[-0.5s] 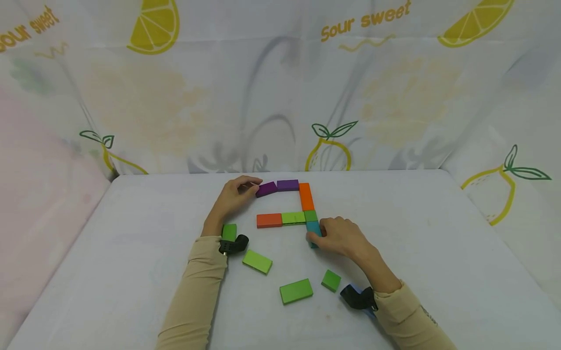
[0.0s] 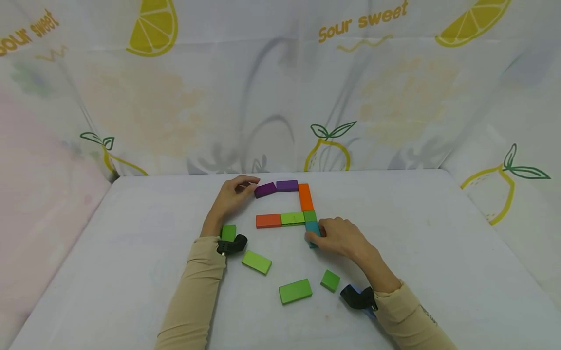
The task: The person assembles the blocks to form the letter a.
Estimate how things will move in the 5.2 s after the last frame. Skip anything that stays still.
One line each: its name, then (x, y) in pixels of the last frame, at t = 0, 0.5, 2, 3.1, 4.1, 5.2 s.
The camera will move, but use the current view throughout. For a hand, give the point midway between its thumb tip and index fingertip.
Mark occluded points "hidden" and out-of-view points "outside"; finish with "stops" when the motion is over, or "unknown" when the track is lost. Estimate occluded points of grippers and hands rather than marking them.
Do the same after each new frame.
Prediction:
green rectangular block: (228, 234) (228, 234) (220, 239) (231, 238) (244, 236) (245, 236)
left hand: (252, 183) (249, 181) (219, 240) (230, 239) (239, 236) (239, 237)
right hand: (311, 240) (316, 235) (328, 227) (324, 225) (292, 242) (259, 269)

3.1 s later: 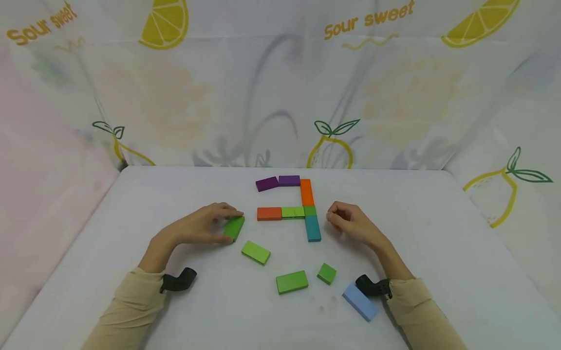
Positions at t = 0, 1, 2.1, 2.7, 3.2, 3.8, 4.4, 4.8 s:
green rectangular block: (233, 228) (244, 227) stops
left hand: (232, 230) (240, 227) stops
right hand: (324, 220) (291, 235) (258, 259) (262, 259) stops

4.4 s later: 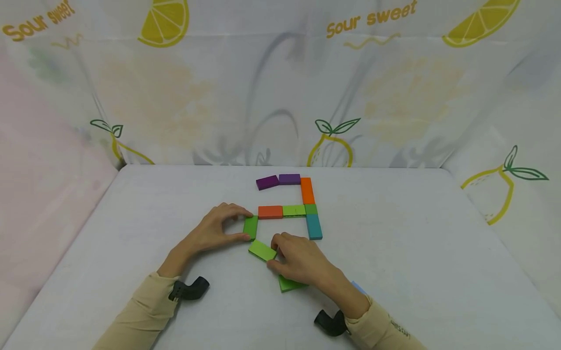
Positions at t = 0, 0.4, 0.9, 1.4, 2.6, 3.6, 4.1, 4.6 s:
green rectangular block: (290, 284) (290, 284) (290, 284) (294, 280) (297, 272) (294, 256) stops
left hand: (245, 229) (246, 229) (243, 221) (264, 246) (264, 260) stops
right hand: (266, 259) (266, 259) (273, 260) (288, 280) (290, 277) (289, 258) stops

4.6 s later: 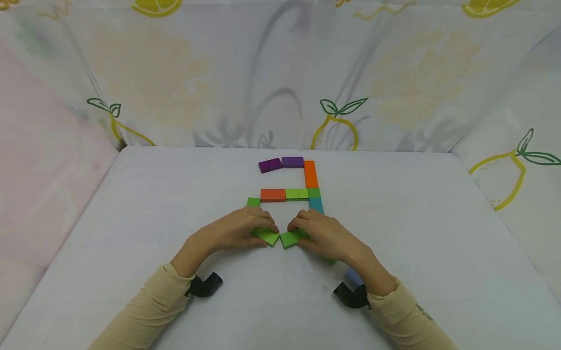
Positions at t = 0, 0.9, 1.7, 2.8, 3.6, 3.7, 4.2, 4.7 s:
small green square block: (330, 261) (330, 261) (330, 261) (330, 255) (330, 253) (330, 254) (324, 243) (323, 232)
left hand: (267, 242) (267, 242) (268, 242) (247, 214) (278, 230) (286, 237) (287, 243) (287, 246)
right hand: (289, 240) (289, 240) (290, 239) (320, 251) (327, 255) (327, 254) (325, 246) (323, 236)

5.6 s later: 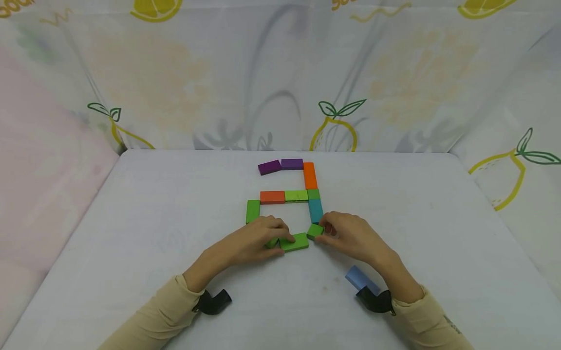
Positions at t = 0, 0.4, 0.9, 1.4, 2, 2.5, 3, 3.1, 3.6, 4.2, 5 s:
left hand: (283, 251) (283, 251) (284, 251) (284, 249) (258, 241) (260, 239) (253, 204) stops
right hand: (314, 237) (315, 237) (314, 237) (314, 237) (318, 236) (323, 236) (327, 242) (329, 244) (339, 261) (345, 277) (350, 280)

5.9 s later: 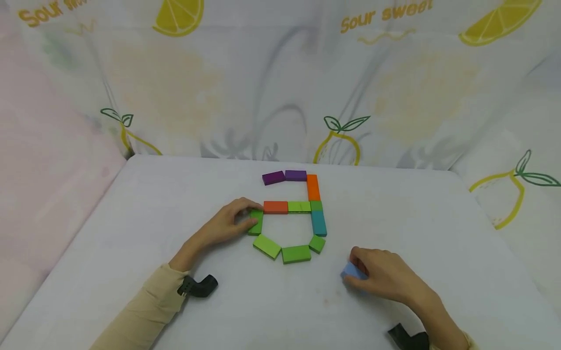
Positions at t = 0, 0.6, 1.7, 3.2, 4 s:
light blue rectangular block: (354, 275) (348, 266) (344, 259) (336, 254) (334, 252)
right hand: (346, 276) (338, 268) (336, 262) (329, 255) (324, 255)

